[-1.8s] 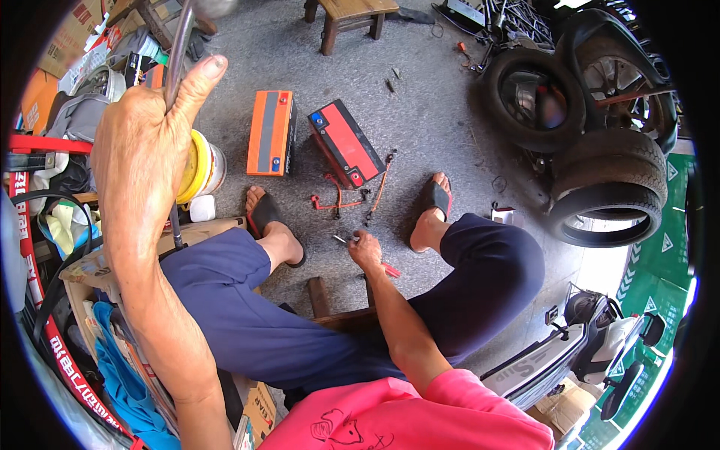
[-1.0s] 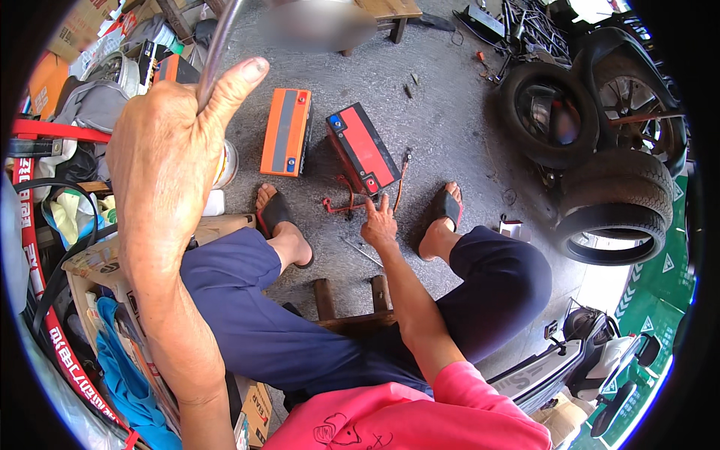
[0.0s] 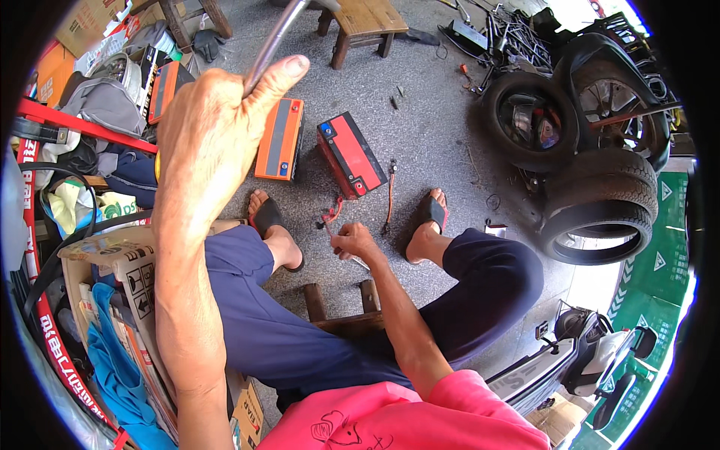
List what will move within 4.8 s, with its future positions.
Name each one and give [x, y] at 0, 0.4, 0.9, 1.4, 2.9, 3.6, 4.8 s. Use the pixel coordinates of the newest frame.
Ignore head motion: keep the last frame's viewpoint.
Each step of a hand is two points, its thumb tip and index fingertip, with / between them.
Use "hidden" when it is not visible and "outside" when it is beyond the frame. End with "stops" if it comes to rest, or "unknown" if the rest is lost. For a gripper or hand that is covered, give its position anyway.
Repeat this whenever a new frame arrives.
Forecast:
metal T-handle socket wrench: [252, 79] [228, 120] [213, 99] [279, 122] [247, 123] [239, 120] [222, 121]
orange battery cable with red and black terminal caps: [331, 228] [327, 226] [334, 172] [345, 176] [304, 191] [312, 165] [292, 144]
short orange battery cable with dark ends: [339, 208] [316, 213] stops
left hand: [311, 69]/[232, 131] [268, 20]/[244, 115] [272, 60]/[275, 71] [333, 99]/[342, 99] [278, 88]/[292, 85] [272, 67]/[283, 71] [236, 72]/[247, 74]
right hand: [336, 239]/[338, 242] [337, 243]/[342, 246] [347, 226]/[354, 217] [370, 227]/[375, 210] [346, 253]/[351, 252] [374, 203]/[375, 200] [391, 157]/[383, 146]

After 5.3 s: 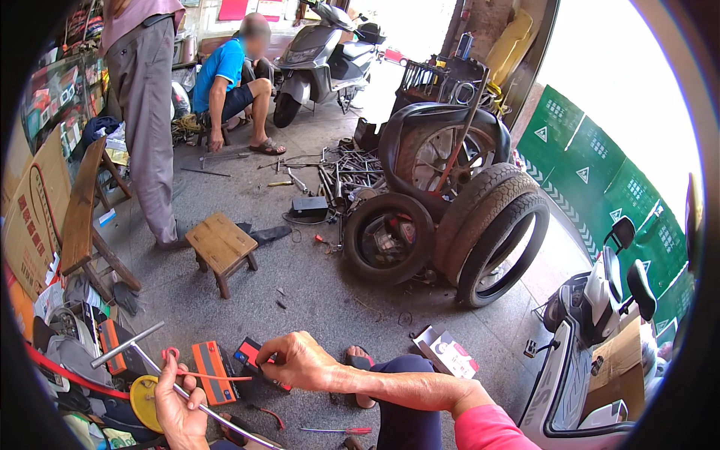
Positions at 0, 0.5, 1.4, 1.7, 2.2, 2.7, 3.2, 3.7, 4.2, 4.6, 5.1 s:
metal T-handle socket wrench: [171, 382] [174, 384] [182, 385] [184, 386] [185, 387] [187, 386] [189, 388] [190, 389] [188, 387] stops
orange battery cable with red and black terminal caps: [216, 378] [219, 375] [225, 371] [227, 373] [228, 372] stops
left hand: [163, 354]/[168, 352] [166, 355]/[171, 350] [173, 356]/[179, 351] [174, 356]/[180, 352] [175, 356]/[182, 351] [176, 355]/[183, 351] [177, 355]/[186, 353] [178, 357]/[185, 352] [172, 356]/[181, 348] stops
right hand: [269, 368]/[262, 363] [267, 358]/[263, 352] [271, 353]/[268, 350] [273, 357]/[271, 352] [274, 356]/[274, 351] [274, 354]/[272, 351] [273, 352]/[271, 349] [274, 349]/[274, 347] stops

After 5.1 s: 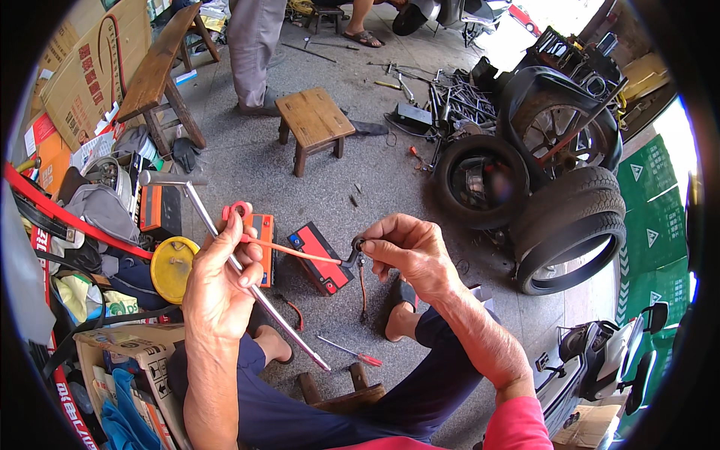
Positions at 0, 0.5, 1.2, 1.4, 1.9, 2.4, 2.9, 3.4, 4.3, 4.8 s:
metal T-handle socket wrench: [231, 256] [245, 267] [285, 293] [280, 299] [275, 299] [276, 300] [273, 303] [275, 300] stops
orange battery cable with red and black terminal caps: [299, 253] [306, 260] [315, 303] [315, 304] [307, 301] stops
left hand: [224, 216]/[243, 207] [255, 224]/[264, 220] [290, 279]/[289, 277] [286, 289]/[286, 289] [278, 287]/[280, 291] [279, 290]/[279, 294] [277, 294]/[272, 301] stops
right hand: [366, 244]/[367, 241] [359, 246]/[354, 240] [338, 285]/[338, 281] [340, 286]/[340, 282] [336, 282]/[338, 278] [336, 282]/[340, 279] [335, 283]/[337, 281] stops

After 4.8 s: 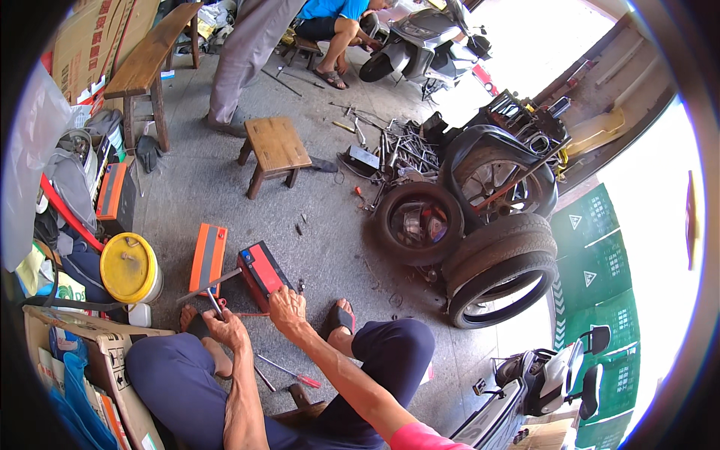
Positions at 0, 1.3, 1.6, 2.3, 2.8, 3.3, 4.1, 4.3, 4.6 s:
metal T-handle socket wrench: [218, 310] [216, 312] [218, 311] [228, 301] [294, 284] [300, 264] [320, 271] stops
orange battery cable with red and black terminal caps: [253, 314] [250, 314] [252, 315] [249, 311] [245, 307] [231, 297] [241, 307] stops
left hand: [221, 310]/[217, 311] [219, 311]/[216, 311] [221, 308]/[217, 310] [235, 312]/[231, 309] [302, 301]/[299, 297] [275, 293]/[277, 283] [274, 325]/[279, 301] stops
right hand: [275, 303]/[277, 301] [274, 302]/[276, 300] [276, 302]/[277, 300] [273, 257]/[290, 263] [310, 288]/[313, 282] [316, 271]/[324, 267] stops

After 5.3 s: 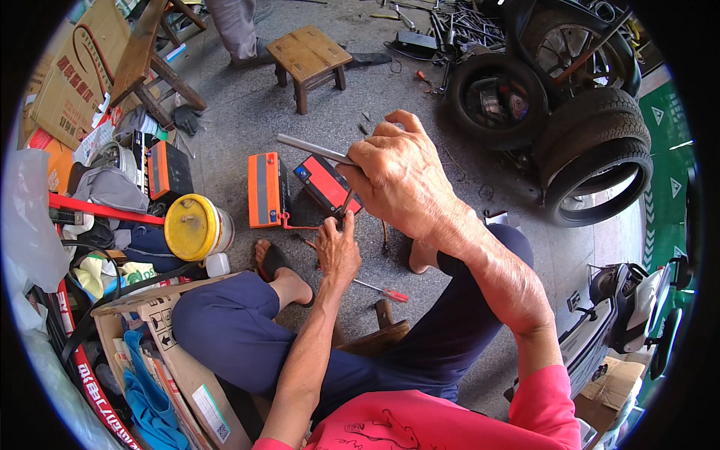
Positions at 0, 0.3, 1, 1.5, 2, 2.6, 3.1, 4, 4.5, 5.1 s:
metal T-handle socket wrench: [356, 172] [341, 189] [349, 170] [358, 167] [348, 173] [339, 181] [339, 180] [347, 177] stops
orange battery cable with red and black terminal caps: [307, 227] [308, 227] [310, 225] [310, 221] [310, 232] [310, 230] [311, 228] [311, 225] [310, 225] [308, 245]
left hand: [350, 244]/[346, 213] [350, 244]/[349, 215] [352, 246]/[350, 213] [352, 245]/[348, 212] [354, 247]/[349, 213] [357, 247]/[349, 212] [355, 239]/[348, 210] [364, 246]/[350, 214] [363, 242]/[350, 214] [346, 232]/[336, 225]
right hand: [351, 172]/[362, 172] [339, 195]/[341, 183] [339, 170]/[360, 171] [353, 164]/[369, 164] [337, 171]/[359, 174] [337, 184]/[347, 180] [336, 184]/[338, 173] [342, 180]/[354, 173] [348, 185]/[348, 173] [341, 161]/[347, 164]

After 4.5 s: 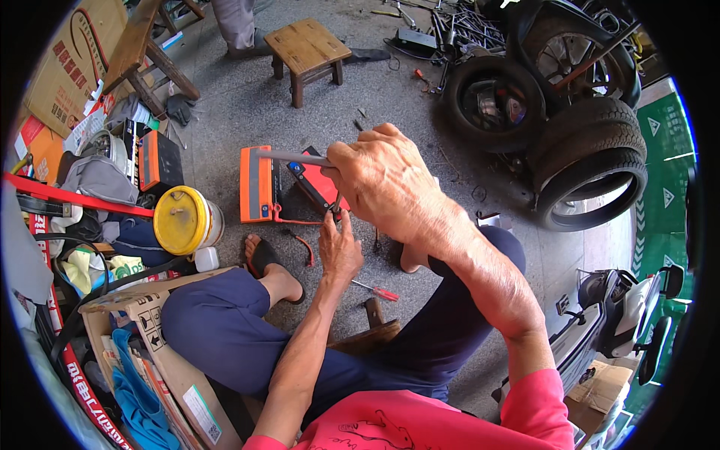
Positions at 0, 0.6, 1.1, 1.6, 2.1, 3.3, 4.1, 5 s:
metal T-handle socket wrench: [342, 174] [347, 177] [327, 173] [328, 171] [338, 184] [326, 173] [327, 177] [339, 191]
orange battery cable with red and black terminal caps: [302, 222] [299, 241] [299, 249] [300, 250] [301, 254] stops
left hand: [355, 240]/[343, 211] [338, 229]/[328, 222] [339, 226]/[333, 223] [338, 227]/[332, 222] [340, 229]/[333, 219] [338, 238]/[336, 213] [342, 237]/[339, 214] [343, 233]/[340, 222]
right hand: [346, 183]/[347, 171] [341, 158]/[346, 161] [329, 170]/[328, 152] [333, 180]/[334, 170] [337, 164]/[346, 167] [339, 185]/[341, 171] [346, 174]/[350, 166] [331, 195]/[345, 196]

